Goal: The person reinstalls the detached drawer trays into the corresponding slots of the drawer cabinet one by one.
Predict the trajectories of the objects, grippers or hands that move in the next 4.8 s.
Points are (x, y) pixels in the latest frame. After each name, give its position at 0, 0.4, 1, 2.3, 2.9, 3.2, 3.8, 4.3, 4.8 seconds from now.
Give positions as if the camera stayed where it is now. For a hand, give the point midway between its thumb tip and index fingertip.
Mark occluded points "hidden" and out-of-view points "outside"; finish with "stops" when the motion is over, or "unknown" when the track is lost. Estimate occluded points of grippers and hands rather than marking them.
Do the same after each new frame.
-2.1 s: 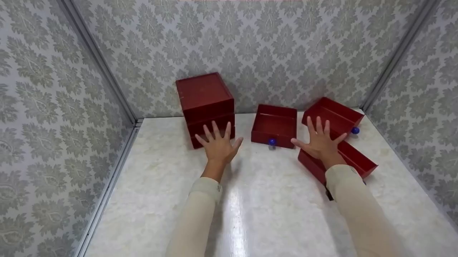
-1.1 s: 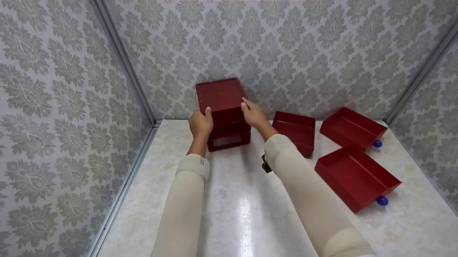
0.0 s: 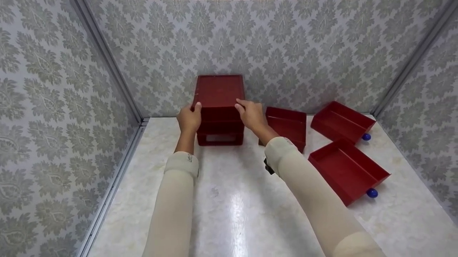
red drawer tray with blue knob: (287, 128) (287, 128) (287, 128) (273, 143) (258, 161) (247, 168) (232, 172) (223, 165) (222, 161)
right hand: (232, 101) (234, 101) (275, 129) (280, 158) (267, 183) (265, 190) (252, 194) (243, 185) (241, 178)

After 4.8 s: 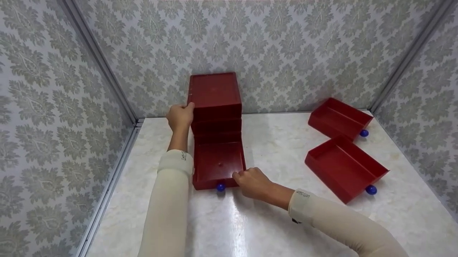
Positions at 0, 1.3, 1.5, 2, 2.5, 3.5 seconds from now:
red drawer tray with blue knob: (219, 163) (219, 159) (219, 157) (219, 156) (220, 153) (219, 145)
right hand: (238, 179) (237, 175) (235, 170) (216, 183) (216, 179) (223, 158)

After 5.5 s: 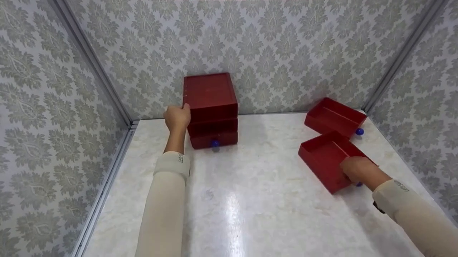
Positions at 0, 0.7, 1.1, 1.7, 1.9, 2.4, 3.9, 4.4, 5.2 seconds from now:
red drawer tray with blue knob: (333, 161) (321, 162) (291, 163) (260, 164) (254, 165) (234, 165) (216, 153) (215, 146) (216, 147)
right hand: (342, 178) (309, 181) (286, 185) (257, 189) (250, 190) (230, 188) (213, 174) (211, 154) (218, 185)

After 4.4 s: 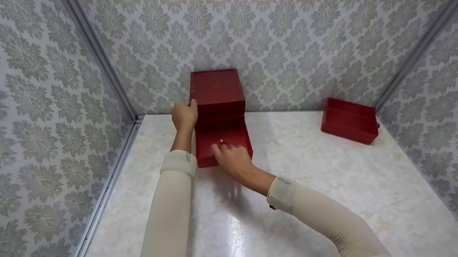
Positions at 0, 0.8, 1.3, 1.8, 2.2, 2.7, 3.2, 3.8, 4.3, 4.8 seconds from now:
red drawer tray with blue knob: (223, 143) (223, 144) (223, 141) (222, 132) (219, 128) stops
right hand: (217, 151) (224, 182) (223, 175) (223, 157) (228, 139) (233, 139) (243, 137) (299, 113) (333, 125) (339, 137)

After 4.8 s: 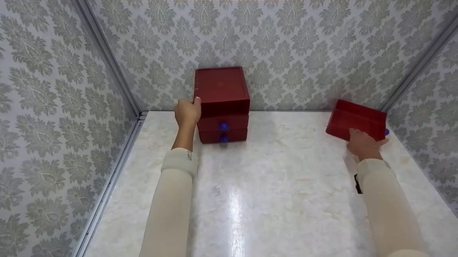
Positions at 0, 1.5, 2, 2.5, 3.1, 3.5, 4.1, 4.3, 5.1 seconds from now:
red drawer tray with blue knob: (357, 121) (357, 139) (357, 139) (355, 141) (355, 140) (348, 139) (320, 143) (303, 150) (265, 178)
right hand: (344, 139) (325, 136) (326, 145) (342, 158) (338, 153) (330, 153) (301, 163) (288, 173) (250, 203)

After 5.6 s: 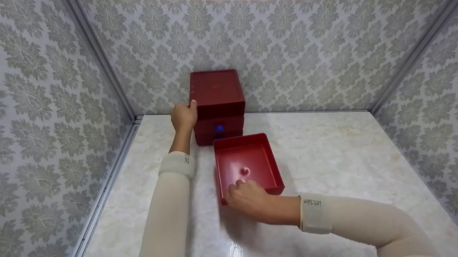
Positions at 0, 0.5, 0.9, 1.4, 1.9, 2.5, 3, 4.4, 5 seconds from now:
red drawer tray with blue knob: (247, 168) (235, 148) (231, 141) (227, 136) (223, 130) (222, 129) (222, 129) (220, 119) (220, 116)
right hand: (234, 196) (222, 177) (217, 167) (212, 161) (209, 141) (212, 169) (217, 165) (214, 145) (214, 142)

